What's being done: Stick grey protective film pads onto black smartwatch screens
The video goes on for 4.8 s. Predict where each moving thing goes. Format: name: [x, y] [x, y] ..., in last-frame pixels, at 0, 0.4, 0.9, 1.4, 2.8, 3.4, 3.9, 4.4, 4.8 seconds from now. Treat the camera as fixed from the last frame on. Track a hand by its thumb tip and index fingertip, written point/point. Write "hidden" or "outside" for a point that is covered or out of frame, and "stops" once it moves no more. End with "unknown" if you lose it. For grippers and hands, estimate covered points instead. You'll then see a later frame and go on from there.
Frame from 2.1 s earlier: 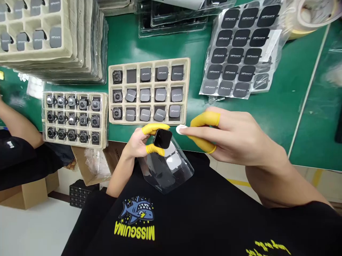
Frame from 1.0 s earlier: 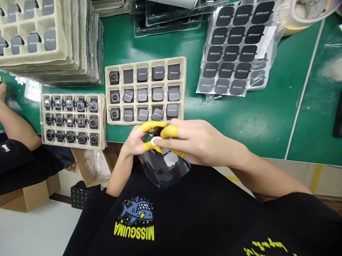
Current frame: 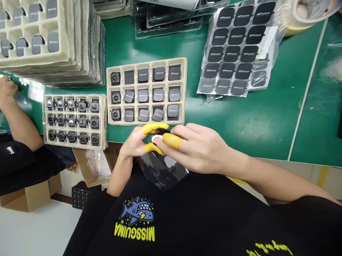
black smartwatch: [161, 134] [151, 133] [154, 134] [151, 133] [156, 134] [158, 136] [154, 132] [157, 133] [150, 134]
small white wiping cloth: [157, 139] [168, 133] [156, 145] [169, 127] [156, 141] [160, 145] [178, 117] [159, 140] [225, 111]
clear backing strip with grey pads: [163, 166] [162, 158] [160, 161] [162, 159] [161, 164] [161, 165] [166, 157] [163, 161] [170, 148]
left hand: [163, 155]/[168, 127] [153, 152]/[154, 122] [154, 155]/[156, 125] [151, 152]/[154, 124] [156, 153]/[161, 125] [158, 156]/[163, 126] [157, 151]/[156, 121] [158, 155]/[160, 124] [154, 155]/[150, 122]
right hand: [164, 144]/[163, 146] [177, 137]/[166, 135] [164, 150]/[156, 148] [180, 130]/[165, 128] [169, 142]/[158, 145] [168, 148]/[159, 147] [185, 123]/[171, 122] [171, 142]/[158, 143] [218, 115]/[222, 113]

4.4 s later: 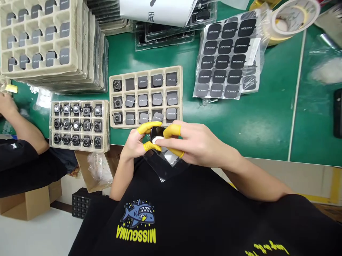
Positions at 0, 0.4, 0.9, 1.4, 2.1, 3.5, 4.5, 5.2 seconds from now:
black smartwatch: [157, 134] [149, 135] [153, 145] [155, 183] [137, 158] [142, 138] [143, 140] [136, 144]
small white wiping cloth: [158, 140] [220, 113] [228, 112] stops
clear backing strip with grey pads: [163, 160] [168, 148] [173, 132] [189, 125] [159, 144] [157, 132] [156, 134] [156, 139]
left hand: [158, 154]/[159, 125] [154, 154]/[150, 123] [159, 164]/[151, 132] [158, 189]/[162, 171] [143, 175]/[135, 145] [149, 151]/[149, 129] [150, 154]/[150, 130] [138, 163]/[144, 136]
right hand: [169, 141]/[157, 143] [214, 117]/[218, 114] [205, 139]/[190, 141] [200, 145]/[182, 139] [174, 144]/[173, 122] [149, 124]/[152, 117] [147, 124]/[150, 126] [146, 130]/[153, 135]

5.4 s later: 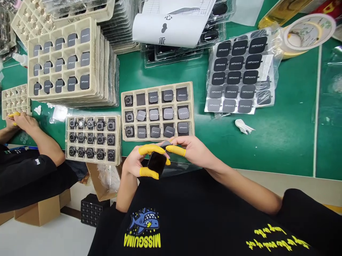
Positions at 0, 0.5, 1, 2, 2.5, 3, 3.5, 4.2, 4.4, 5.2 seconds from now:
black smartwatch: [157, 163] [162, 168] [159, 165] [161, 146] [160, 146] [160, 146] [160, 146] [159, 146] [159, 145] [154, 144]
clear backing strip with grey pads: [174, 159] [175, 164] [175, 165] [163, 161] [163, 161] [164, 162] [165, 161] [163, 162] [165, 156] [156, 160]
grey protective film pad: [166, 146] [167, 149] [170, 150] [159, 146] [158, 147] [158, 147] [158, 147] [158, 146] [159, 144] [154, 144]
left hand: [156, 184]/[163, 155] [162, 192]/[167, 160] [160, 185]/[164, 156] [163, 166]/[157, 136] [163, 167]/[155, 136] [161, 167]/[155, 137] [161, 167]/[156, 136] [160, 166]/[156, 136] [161, 164]/[156, 135] [156, 156]/[148, 134]
right hand: [164, 149]/[170, 154] [164, 150]/[163, 141] [168, 144]/[170, 145] [159, 149]/[163, 150] [154, 145]/[161, 146] [154, 144]/[161, 144] [155, 144]/[161, 145] [158, 142]/[160, 139] [158, 145]/[163, 126] [146, 146]/[146, 141]

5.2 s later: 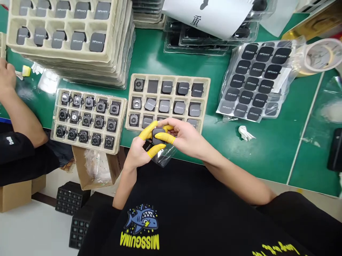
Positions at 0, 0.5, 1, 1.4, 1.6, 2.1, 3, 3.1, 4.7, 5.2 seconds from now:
black smartwatch: [159, 137] [152, 88] stops
black smartwatch: [134, 119] [134, 119] [134, 119] [134, 119] [134, 119] [135, 119] [151, 158] [150, 157] hidden [155, 140]
small white wiping cloth: [246, 134] [246, 134] [246, 134] [246, 134] [246, 134] [246, 134] [246, 134] [246, 134] [246, 134] [248, 126]
clear backing strip with grey pads: [164, 153] [149, 154] [147, 167] [145, 173] [138, 181] [158, 186] [163, 165] [163, 168] hidden [179, 153]
grey protective film pad: [159, 136] [152, 88] stops
left hand: [163, 148]/[158, 123] [137, 153]/[130, 133] [128, 175]/[131, 158] [117, 186]/[120, 169] [111, 195]/[113, 179] [140, 189]/[137, 168] [155, 160]/[151, 158] [153, 160]/[152, 161] unknown
right hand: [156, 136]/[154, 131] [152, 80]/[152, 79] [133, 127]/[134, 121] [130, 124]/[134, 117] [134, 123]/[134, 117] [135, 122]/[137, 116] [151, 162]/[150, 151] [152, 160]/[150, 150] outside [246, 127]/[246, 124]

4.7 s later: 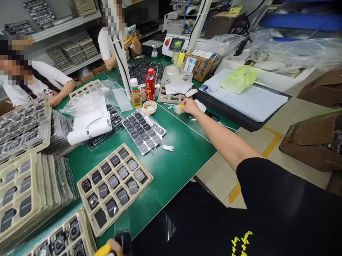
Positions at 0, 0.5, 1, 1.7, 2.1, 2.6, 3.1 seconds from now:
black smartwatch: hidden [121, 234] [134, 221] [129, 218] [127, 216] [123, 233] outside
small white wiping cloth: [168, 148] [170, 150] [144, 218] [131, 206] [120, 212] [113, 231] [105, 212]
clear backing strip with grey pads: hidden [149, 220] [148, 228] [145, 226] [147, 235] [151, 246] outside
right hand: [177, 103]/[179, 104] [171, 151]/[170, 148] [150, 218]/[141, 227] [138, 204]/[124, 212] [126, 207]/[118, 212] [119, 224]/[109, 234] [109, 209]/[101, 223]

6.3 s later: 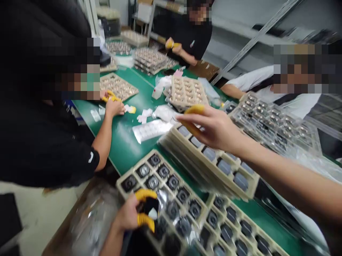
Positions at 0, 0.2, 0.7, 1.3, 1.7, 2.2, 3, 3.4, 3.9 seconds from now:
black smartwatch: [151, 208] [159, 227] outside outside outside outside outside outside outside
small white wiping cloth: [178, 117] [185, 244] outside hidden hidden hidden hidden outside outside
clear backing strip with grey pads: [174, 217] [177, 246] outside outside hidden hidden outside outside outside
left hand: [135, 134]/[138, 127] outside/[161, 205] outside outside unknown
right hand: [180, 123]/[170, 119] outside/[189, 249] outside unknown

